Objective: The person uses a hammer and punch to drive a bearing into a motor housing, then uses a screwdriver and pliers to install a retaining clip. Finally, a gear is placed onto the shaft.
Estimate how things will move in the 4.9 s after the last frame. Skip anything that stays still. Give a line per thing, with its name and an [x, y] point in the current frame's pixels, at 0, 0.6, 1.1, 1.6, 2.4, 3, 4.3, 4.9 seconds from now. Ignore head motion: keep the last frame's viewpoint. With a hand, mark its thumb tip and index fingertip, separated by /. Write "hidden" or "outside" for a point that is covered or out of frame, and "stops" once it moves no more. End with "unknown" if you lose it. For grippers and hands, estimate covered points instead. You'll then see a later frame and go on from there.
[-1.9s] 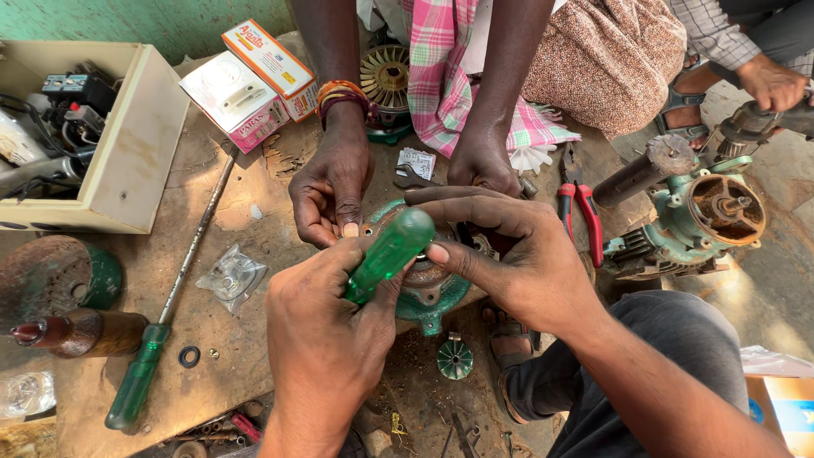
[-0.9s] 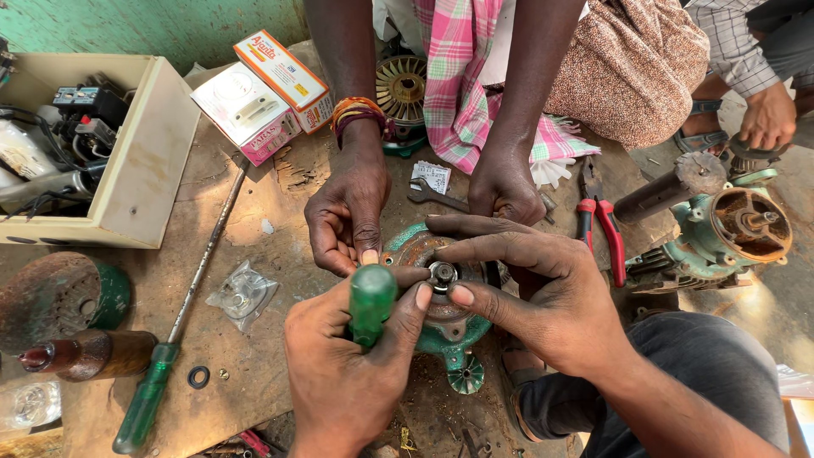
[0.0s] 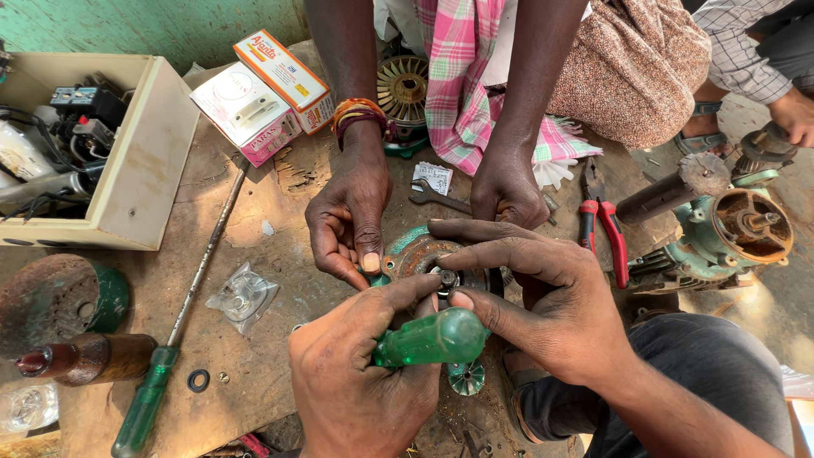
small green-handled screwdriver: [420, 343] [412, 349] [375, 359] [344, 349] [367, 318] [359, 322] [381, 298] [423, 357]
left hand: [442, 302]/[428, 275] [447, 301]/[424, 287] [430, 305]/[419, 287] [420, 312]/[413, 293] [434, 308]/[430, 286] [431, 304]/[426, 286] [436, 296]/[437, 277] [447, 309]/[430, 287]

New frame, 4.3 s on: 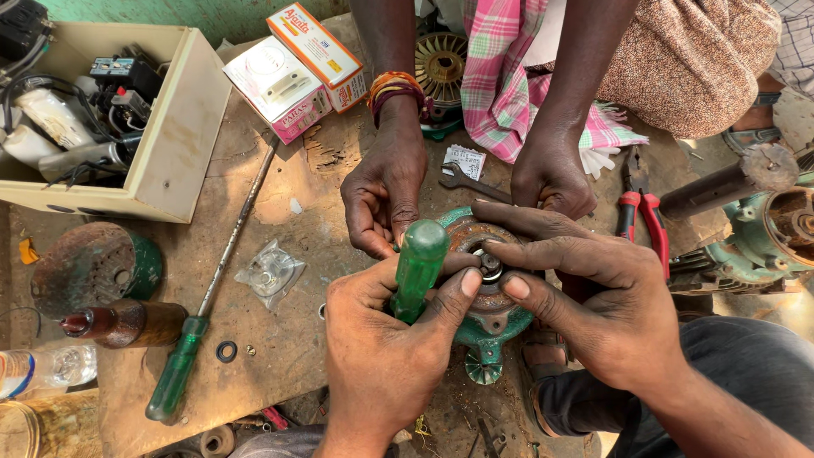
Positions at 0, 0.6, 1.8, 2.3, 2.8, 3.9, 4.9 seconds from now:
small green-handled screwdriver: [416, 277] [458, 340] [282, 266] [308, 300] stops
left hand: [474, 279]/[475, 259] [485, 292]/[469, 269] [279, 279]/[264, 246] [430, 293]/[415, 276] [477, 281]/[465, 266] [463, 288]/[449, 269] [477, 290]/[462, 277]
right hand: [508, 289]/[491, 246] [510, 289]/[493, 249] [499, 270]/[494, 255] [502, 272]/[500, 255] [500, 287]/[496, 267] [496, 284]/[480, 246] [500, 287]/[481, 249]

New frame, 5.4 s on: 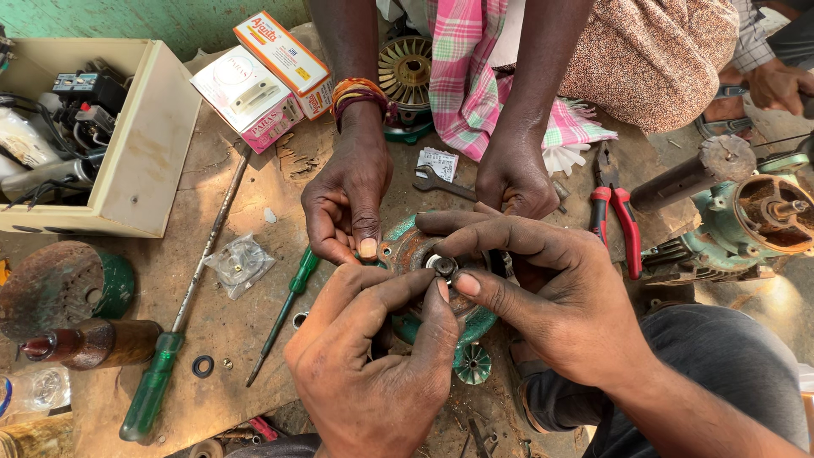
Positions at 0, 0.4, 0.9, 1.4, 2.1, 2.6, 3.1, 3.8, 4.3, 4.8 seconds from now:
small dark retaining clip: [446, 276] [444, 273] [444, 271] [442, 266] [426, 269] [442, 276] stops
left hand: [445, 290]/[425, 275] [443, 291]/[425, 274] [435, 287]/[416, 266] [423, 284]/[416, 266] [414, 281]/[399, 268] [434, 291]/[418, 268] [410, 296]/[403, 283] [428, 290]/[416, 279] [449, 296]/[441, 287] [464, 312]/[447, 293]
right hand: [461, 285]/[445, 251] [457, 285]/[441, 250] [462, 280]/[443, 248] [461, 275]/[441, 243] [451, 277]/[428, 252] [464, 281]/[442, 250] [467, 289]/[445, 253] [462, 291]/[443, 256] [467, 292]/[448, 256] [470, 292]/[450, 258]

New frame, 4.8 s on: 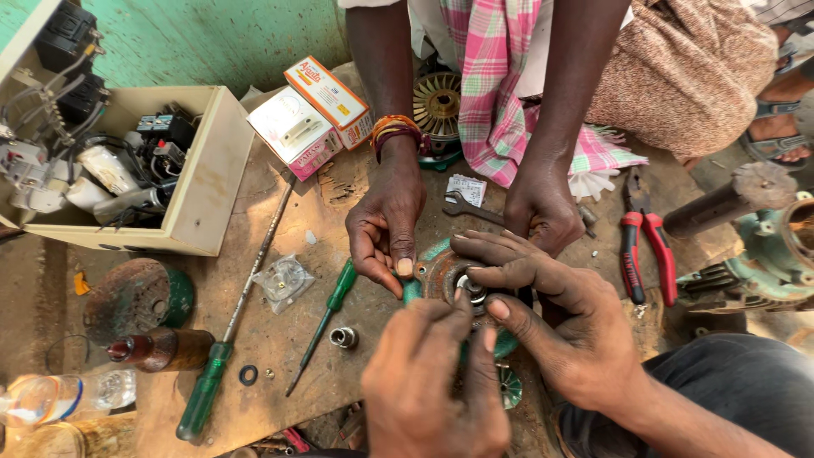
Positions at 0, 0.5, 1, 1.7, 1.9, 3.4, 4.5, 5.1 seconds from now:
left hand: [483, 325]/[467, 307] [463, 303]/[452, 294] [456, 311]/[443, 294] [463, 302]/[446, 289] [468, 307]/[450, 293] [455, 311]/[445, 298] [473, 327]/[457, 296] [481, 311]/[473, 289]
right hand: [491, 307]/[472, 276] [488, 308]/[472, 275] [488, 308]/[469, 276] [489, 309]/[471, 276] [488, 308]/[470, 275] [487, 308]/[468, 277] [489, 307]/[472, 275] [496, 289]/[490, 266]

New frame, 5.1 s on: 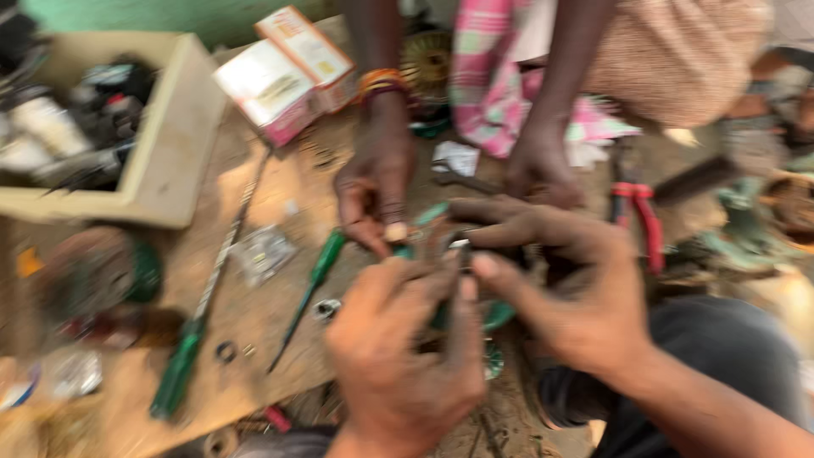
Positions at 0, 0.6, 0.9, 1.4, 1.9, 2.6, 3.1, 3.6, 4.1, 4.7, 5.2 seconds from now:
right hand: [476, 261]/[469, 235] [446, 269]/[447, 251] [439, 278]/[441, 252] [452, 264]/[446, 239] [468, 255]/[466, 235] [470, 267]/[453, 236] [469, 264]/[452, 236] [456, 261]/[452, 236] [453, 257]/[450, 232] [451, 253]/[446, 229] [567, 182]/[574, 160]

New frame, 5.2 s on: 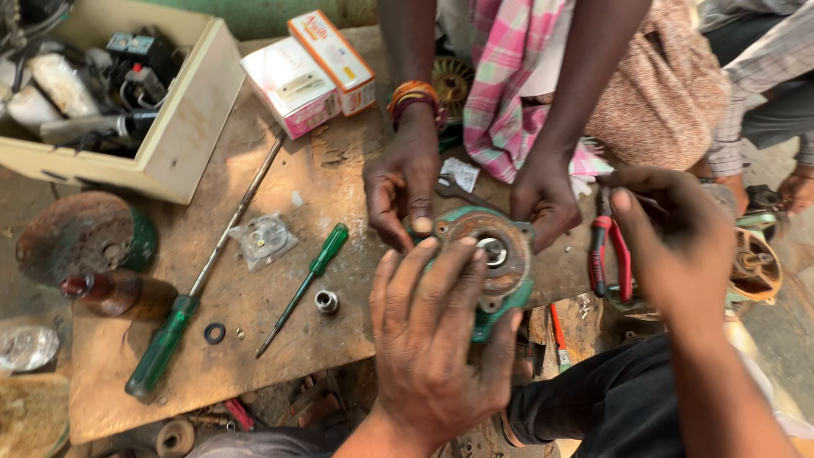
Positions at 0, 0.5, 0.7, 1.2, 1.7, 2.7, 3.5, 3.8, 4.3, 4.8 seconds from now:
red-handled pliers: [608, 235] [608, 226] [617, 230] [699, 198] [665, 204] [593, 238] [620, 261] [588, 263] [560, 246] [584, 256]
small dark retaining clip: hidden hidden hidden hidden [505, 289] [516, 334] [508, 329] [502, 321] [483, 318] [511, 315]
left hand: [514, 316]/[474, 250] [514, 300]/[486, 245] [509, 285]/[488, 250] [508, 273]/[497, 259] [504, 296]/[496, 287] [523, 340]/[504, 324] [501, 331]/[497, 327] [492, 324]/[484, 314] [460, 325]/[451, 310] [508, 320]/[498, 307]
right hand: [610, 209]/[615, 191] [588, 262]/[625, 257] [609, 237]/[617, 266] [645, 275]/[654, 240] [593, 301]/[603, 251] [523, 348]/[541, 292] [528, 346]/[533, 325] [515, 335]/[528, 315] [514, 326]/[519, 309] [519, 327]/[533, 304]

